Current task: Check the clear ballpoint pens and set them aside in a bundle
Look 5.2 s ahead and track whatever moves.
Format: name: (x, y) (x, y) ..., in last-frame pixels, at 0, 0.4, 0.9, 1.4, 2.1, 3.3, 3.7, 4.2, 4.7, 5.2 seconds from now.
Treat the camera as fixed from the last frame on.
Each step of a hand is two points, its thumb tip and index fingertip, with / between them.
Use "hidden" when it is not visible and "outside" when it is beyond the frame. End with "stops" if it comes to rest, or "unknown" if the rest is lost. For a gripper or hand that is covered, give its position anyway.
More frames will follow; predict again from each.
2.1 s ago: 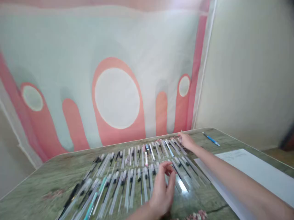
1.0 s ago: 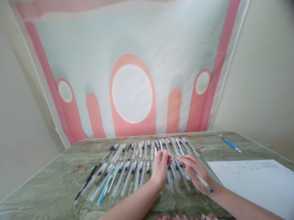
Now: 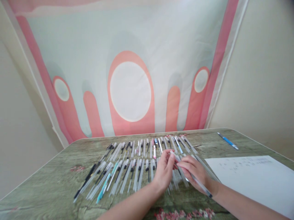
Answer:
clear ballpoint pen with black end: (198, 182) (194, 189) (174, 157) (175, 158) (175, 155) (226, 136) stops
left hand: (173, 155)/(175, 153) (181, 160)/(176, 153) (167, 149)/(159, 143) (175, 157)/(161, 145) (175, 155)/(161, 143) (190, 183)/(200, 176) (192, 185)/(203, 180) (193, 187)/(204, 187) (193, 187)/(205, 189) (191, 182)/(199, 180)
right hand: (185, 169)/(178, 166) (180, 172)/(176, 171) (184, 169)/(177, 159) (183, 169)/(177, 159) (182, 168)/(176, 158) (230, 141)/(233, 145) (228, 141)/(231, 144) (227, 142)/(231, 144) (228, 142)/(231, 144) (209, 139)/(210, 136)

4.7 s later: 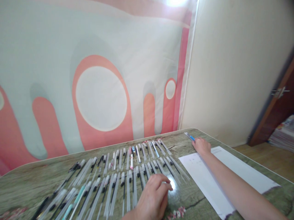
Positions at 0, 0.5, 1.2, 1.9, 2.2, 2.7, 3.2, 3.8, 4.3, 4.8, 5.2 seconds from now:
clear ballpoint pen with black end: (166, 147) (166, 147) (164, 143) (163, 145) (151, 163) (162, 148) (163, 147) (153, 162) (140, 159) (142, 166) (143, 167)
left hand: (166, 195)/(175, 193) (163, 190)/(170, 186) (162, 190)/(169, 185) (157, 182)/(162, 176) (150, 165)/(152, 162) (150, 164)/(156, 167) (153, 168)/(160, 171) (148, 165)/(156, 175) (140, 162)/(144, 162) (146, 171)/(146, 171) (147, 168)/(150, 169)
right hand: (193, 141)/(196, 143) (180, 142)/(181, 138) (167, 148)/(167, 143) (165, 148)/(166, 152) (154, 167)/(153, 169) (161, 146)/(159, 152) (161, 145)/(160, 151) (149, 166)/(150, 176) (144, 195)/(141, 181) (150, 184)/(146, 185) (150, 181)/(147, 175)

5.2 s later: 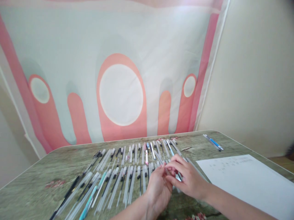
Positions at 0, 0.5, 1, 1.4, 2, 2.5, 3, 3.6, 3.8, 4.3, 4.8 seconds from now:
clear ballpoint pen with black end: (162, 162) (161, 158) (163, 161) (164, 162) (161, 159) (157, 161) stops
left hand: (166, 164)/(169, 166) (165, 160)/(167, 161) (168, 164)/(168, 164) (170, 164)/(171, 165) (167, 160)/(167, 161) (163, 162)/(163, 162) (164, 162)/(164, 162) (164, 163)/(164, 163) (164, 163)/(164, 163) (166, 164)/(166, 164) (165, 163)/(165, 161)
right hand: (170, 178)/(166, 171) (175, 155)/(173, 156) (175, 142)/(178, 143) (178, 143)/(180, 144) (181, 145)/(182, 145) (176, 164)/(171, 162) (174, 166)/(170, 163) (174, 166)/(172, 165) (174, 166)/(172, 165) (174, 164)/(176, 171) (174, 163)/(176, 174)

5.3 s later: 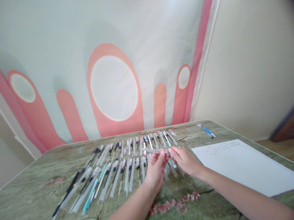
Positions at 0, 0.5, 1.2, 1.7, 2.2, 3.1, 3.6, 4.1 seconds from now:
clear ballpoint pen with black end: (156, 150) (156, 152) (157, 152) (157, 152) (157, 151) (168, 153) (190, 131) (225, 138)
left hand: (164, 154)/(163, 151) (164, 153)/(163, 152) (164, 153)/(163, 152) (163, 153)/(162, 151) (164, 154)/(163, 152) (172, 157)/(174, 156) (173, 160)/(175, 162) (190, 184)/(194, 183)
right hand: (171, 150)/(174, 159) (171, 151)/(172, 158) (170, 152)/(172, 160) (169, 153)/(172, 158) (169, 153)/(173, 161) (171, 153)/(165, 145) (183, 133)/(179, 131) (214, 139)/(213, 140)

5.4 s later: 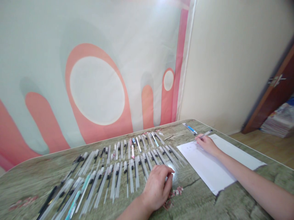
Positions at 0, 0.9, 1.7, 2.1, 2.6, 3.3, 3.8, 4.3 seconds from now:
clear ballpoint pen with black end: (204, 134) (198, 136) hidden hidden (159, 128) (162, 152) (163, 152) (164, 154)
left hand: (172, 178)/(175, 176) (169, 179)/(173, 176) (168, 178)/(171, 175) (168, 178)/(171, 175) (159, 163)/(161, 161) (152, 157)/(154, 155) (151, 158)/(154, 157) (150, 160)/(152, 160)
right hand: (197, 139)/(197, 141) (193, 136)/(190, 134) (157, 130)/(158, 129) (156, 130)/(157, 128) (155, 129)/(155, 127) (154, 153)/(153, 150) (154, 154)/(154, 151) (153, 155)/(154, 153)

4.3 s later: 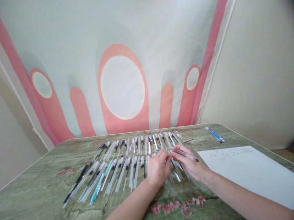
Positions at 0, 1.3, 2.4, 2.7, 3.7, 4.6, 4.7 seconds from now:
clear ballpoint pen with black end: (187, 155) (191, 173) (191, 174) (191, 174) (192, 169) (185, 131) (184, 131)
left hand: (170, 159)/(173, 159) (164, 151)/(166, 151) (165, 151)/(167, 150) (164, 151)/(166, 150) (169, 155)/(168, 147) (166, 151)/(166, 158) (163, 150)/(166, 160)
right hand: (175, 154)/(174, 152) (177, 166)/(170, 159) (177, 165)/(171, 158) (177, 164)/(170, 157) (177, 160)/(171, 155) (180, 134)/(179, 130) (179, 134)/(179, 130)

